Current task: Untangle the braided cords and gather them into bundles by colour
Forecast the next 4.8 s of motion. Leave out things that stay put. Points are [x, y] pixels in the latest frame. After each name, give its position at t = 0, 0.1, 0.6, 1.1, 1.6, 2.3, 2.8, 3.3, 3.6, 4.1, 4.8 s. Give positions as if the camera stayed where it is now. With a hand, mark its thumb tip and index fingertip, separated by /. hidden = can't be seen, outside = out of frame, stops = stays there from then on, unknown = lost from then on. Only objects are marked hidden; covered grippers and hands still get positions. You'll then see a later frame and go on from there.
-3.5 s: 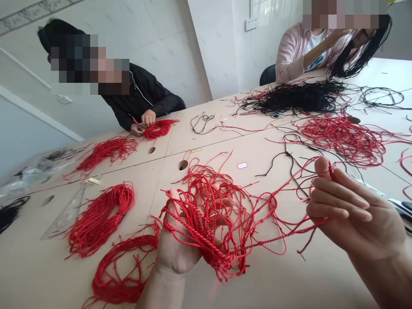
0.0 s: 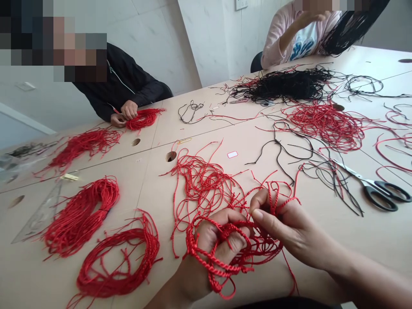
tangle of red cords: [216, 219] [215, 219] [215, 220] [217, 221] [217, 223] [200, 198] [201, 201] [204, 207] [206, 213] stops
bundle of red braided cords: [274, 199] [275, 199] [278, 210] [276, 205] [268, 210] [331, 179] [359, 192] [408, 214] [334, 234] [283, 231] [271, 242]
left hand: [250, 228]/[253, 232] [244, 225]/[249, 230] [246, 234]/[252, 243] [246, 232]/[243, 244] [243, 226]/[238, 239] [100, 195]/[95, 198] unknown
right hand: [252, 208]/[252, 222] [249, 217]/[244, 222] [255, 223]/[247, 231] [255, 216]/[254, 223] [252, 229]/[256, 237] [366, 140]/[346, 151] unknown

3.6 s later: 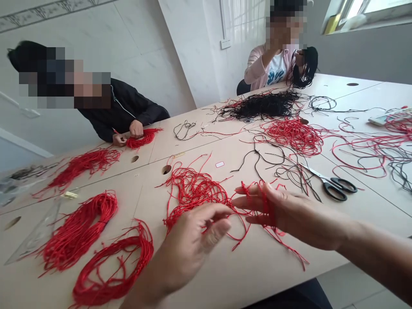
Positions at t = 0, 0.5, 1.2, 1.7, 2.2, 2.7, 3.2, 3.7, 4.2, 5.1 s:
tangle of red cords: [195, 196] [195, 196] [195, 196] [195, 196] [196, 207] [193, 202] [186, 195] [186, 187] [202, 185] [199, 209]
bundle of red braided cords: [267, 206] [244, 214] [239, 225] [290, 228] [272, 231] [274, 224] [273, 221] [280, 220] [278, 212] [275, 200]
left hand: [227, 219]/[232, 215] [246, 229]/[249, 241] [227, 213]/[232, 226] [227, 236]/[232, 237] [165, 226]/[179, 209] [168, 210]/[171, 206] [163, 159]/[164, 148] [134, 116]/[140, 105] [184, 135]/[185, 121] [187, 183]/[183, 178]
right hand: [263, 185]/[247, 202] [247, 185]/[230, 206] [256, 205]/[238, 201] [302, 196]/[298, 210] [274, 195]/[260, 206] [272, 197]/[260, 212] [275, 199]/[262, 215] [278, 198]/[268, 216] [254, 219]/[239, 202] unknown

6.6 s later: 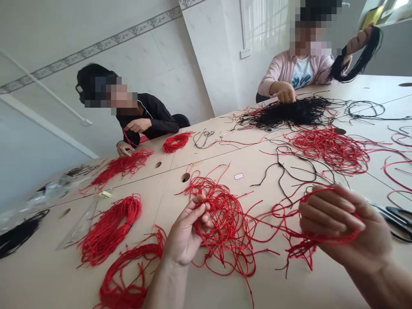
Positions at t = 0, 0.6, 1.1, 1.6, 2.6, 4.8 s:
tangle of red cords: [222, 221] [211, 209] [213, 211] [215, 215] [226, 221] hidden
bundle of red braided cords: [315, 232] [274, 238] [282, 234] [285, 233] [305, 225] [292, 247]
left hand: [209, 205]/[203, 198] [231, 235]/[231, 214] [247, 250]/[245, 223] [233, 229]/[234, 215] [217, 214]/[208, 198] unknown
right hand: [334, 186]/[354, 213] [256, 248]/[249, 257] [258, 243]/[255, 249] [270, 224]/[265, 227] [283, 199]/[277, 214] [262, 234]/[258, 252]

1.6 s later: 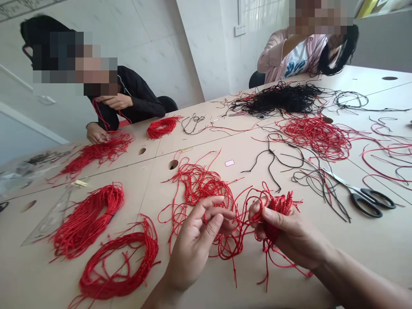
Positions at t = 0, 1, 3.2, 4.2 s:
tangle of red cords: [205, 202] [212, 205] hidden [223, 205]
bundle of red braided cords: [276, 216] [294, 208] [282, 229] [309, 217]
left hand: [223, 215]/[225, 201] [207, 200]/[197, 184] unknown
right hand: [262, 209]/[256, 212] [275, 184]/[268, 198] [254, 219]/[248, 236] [302, 192]/[292, 188]

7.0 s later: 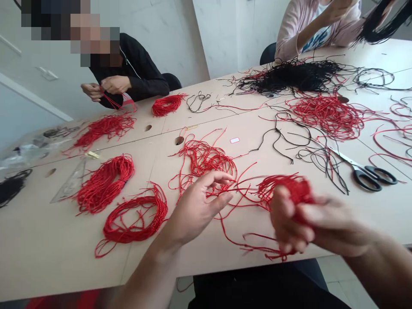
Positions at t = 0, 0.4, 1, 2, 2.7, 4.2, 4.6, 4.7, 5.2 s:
bundle of red braided cords: [290, 197] [317, 189] [283, 199] [286, 196] [294, 195] [246, 209] hidden [81, 200] [133, 215]
left hand: [228, 191]/[229, 181] [207, 197]/[209, 187] [233, 195]/[239, 195] [267, 217]/[261, 195] [211, 182]/[215, 179] [279, 222]/[259, 237] [183, 211]/[179, 229] unknown
right hand: [305, 203]/[287, 212] [350, 137]/[329, 160] [256, 192]/[255, 206] [262, 186]/[256, 198] [275, 172]/[255, 176] [244, 195]/[212, 184] [273, 238]/[232, 199] [287, 199]/[255, 185] [278, 197]/[256, 189]

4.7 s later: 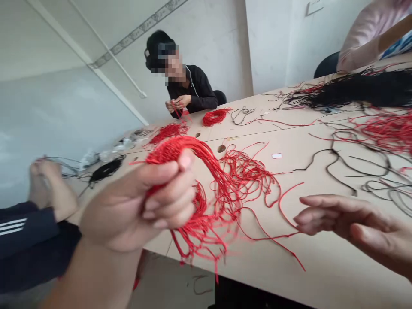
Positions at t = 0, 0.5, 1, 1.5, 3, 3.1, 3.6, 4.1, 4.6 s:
tangle of red cords: [245, 176] [245, 176] [245, 176] [245, 176] [265, 165] [257, 170] [258, 171] [289, 172] [256, 176]
bundle of red braided cords: [193, 180] [186, 201] [183, 203] stops
single red braided cord: [277, 239] [277, 239] [277, 239] [277, 239] [308, 232] [340, 227] [351, 209] [356, 223] [361, 222]
left hand: [182, 172]/[182, 174] [191, 203]/[181, 200] [207, 200]/[205, 193] [233, 172]/[234, 176] [249, 159]/[249, 166] [248, 162]/[246, 166] [257, 168]/[255, 171] [267, 156]/[260, 158] [241, 168]/[243, 162]
right hand: [347, 229]/[304, 204] [332, 224]/[301, 210] [286, 247]/[270, 239] [287, 228]/[272, 221] [318, 251]/[321, 257] [352, 227]/[343, 235] [344, 173]/[334, 192] [331, 176]/[312, 184] [344, 169]/[324, 176]

